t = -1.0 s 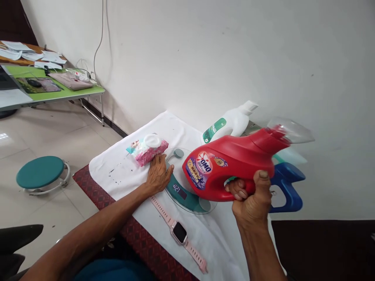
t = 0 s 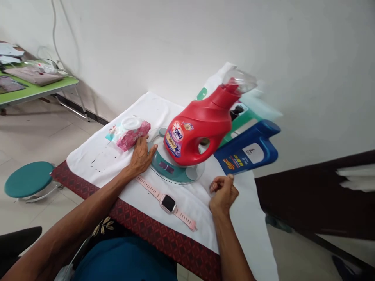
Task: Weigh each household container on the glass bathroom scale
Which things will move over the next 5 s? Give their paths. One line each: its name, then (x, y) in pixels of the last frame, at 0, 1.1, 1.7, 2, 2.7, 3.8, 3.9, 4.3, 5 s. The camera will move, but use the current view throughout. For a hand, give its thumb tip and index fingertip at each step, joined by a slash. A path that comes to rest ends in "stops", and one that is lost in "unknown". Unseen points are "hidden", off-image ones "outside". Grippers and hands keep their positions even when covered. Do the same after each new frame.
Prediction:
red OMO detergent bottle: (199, 127) (257, 141) (263, 167) (264, 164) (269, 166) stops
pink wet wipes pack: (129, 132) (129, 132) (129, 132) (129, 132) (126, 123) (185, 144) (185, 144) (185, 144) (189, 142)
left hand: (155, 145)/(150, 137) (157, 145)/(151, 138) (157, 144)/(151, 137) (157, 148)/(153, 137) (127, 122)/(116, 124) (146, 120)/(144, 123) (143, 121)/(142, 125) (144, 123)/(142, 128) (187, 147)/(179, 135)
right hand: (233, 174)/(214, 183) (269, 152)/(261, 177) (271, 172)/(268, 192) (266, 180)/(277, 187) (267, 204)/(253, 209) (190, 191)/(194, 206) (185, 188)/(189, 202) (185, 184)/(192, 199) (182, 185)/(190, 197)

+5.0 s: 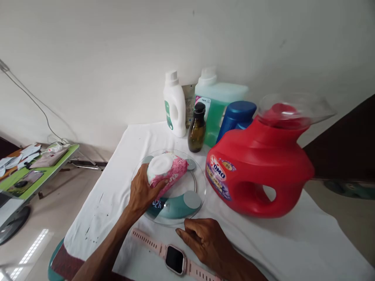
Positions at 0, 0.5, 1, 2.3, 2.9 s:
pink wet wipes pack: (166, 171) (141, 126) (147, 125) (137, 128) (137, 128)
dark brown pump bottle: (197, 129) (197, 129) (197, 129) (159, 156) (162, 159)
left hand: (166, 177)/(155, 167) (141, 124)/(133, 128) (153, 123)/(137, 118) (166, 149)/(160, 151) (156, 156)/(155, 145)

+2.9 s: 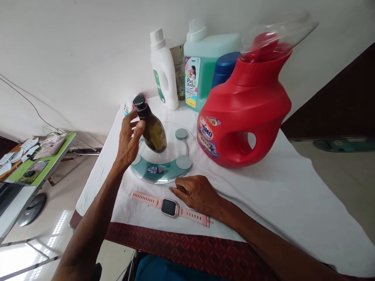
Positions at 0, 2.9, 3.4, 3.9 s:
dark brown pump bottle: (152, 127) (140, 85) (144, 80) hidden
white detergent bottle: (164, 71) (164, 71) (162, 68) (150, 69)
left hand: (142, 121)/(143, 113) (150, 90)/(135, 88) (166, 63)/(170, 77) (141, 57)/(139, 80)

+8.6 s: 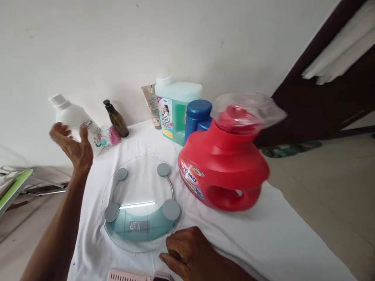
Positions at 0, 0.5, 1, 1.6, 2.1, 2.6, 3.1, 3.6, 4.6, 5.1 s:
red OMO detergent bottle: (226, 165) (218, 162) (193, 164) (161, 169) (110, 181) (115, 173) (115, 173) (115, 173) (93, 141) (97, 134)
left hand: (87, 127)/(71, 128) (282, 210)/(266, 212) (208, 185)/(200, 208) (124, 250)/(146, 249) (78, 210)/(93, 229) (66, 208)/(93, 210) (74, 208)/(80, 225) (78, 207)/(82, 224) (56, 140)/(72, 163) (75, 129)/(84, 146)

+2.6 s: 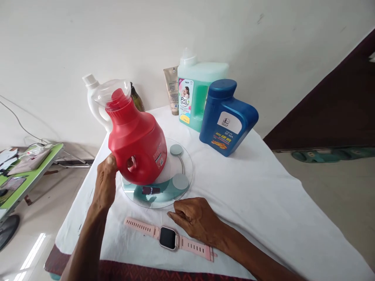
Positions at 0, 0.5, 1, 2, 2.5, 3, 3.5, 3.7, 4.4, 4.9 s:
red OMO detergent bottle: (137, 142) (137, 142) (137, 142) (121, 111) (121, 111) (124, 114) (121, 111) stops
blue plastic bottle: (228, 119) (228, 119) (228, 119) (228, 119) (228, 119) (228, 119) (228, 119) (226, 119) (233, 128) (164, 131)
left hand: (106, 151)/(121, 164) (102, 166)/(107, 181) (105, 167)/(108, 181) (97, 103)/(106, 127) (105, 103)/(111, 119) (106, 106)/(109, 117) (259, 111)/(219, 98) (252, 102)/(223, 99) (260, 124)/(233, 118) (174, 125)/(157, 125)

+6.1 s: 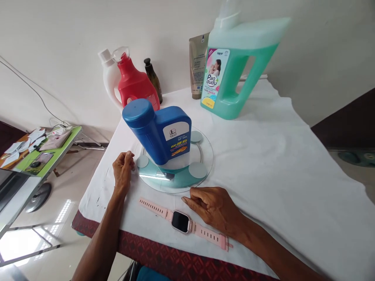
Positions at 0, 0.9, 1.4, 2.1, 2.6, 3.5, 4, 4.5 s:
blue plastic bottle: (164, 134) (164, 134) (99, 131) (115, 116) (125, 104) stops
translucent green detergent jug: (236, 69) (236, 69) (236, 69) (236, 69) (236, 69) (232, 56) (162, 113) (159, 115)
left hand: (131, 151)/(133, 158) (165, 129)/(154, 128) (95, 120)/(83, 124) (122, 112)/(109, 117) (250, 74)/(235, 74) outside/(212, 62) (100, 81)/(135, 135) (102, 115)/(141, 142)

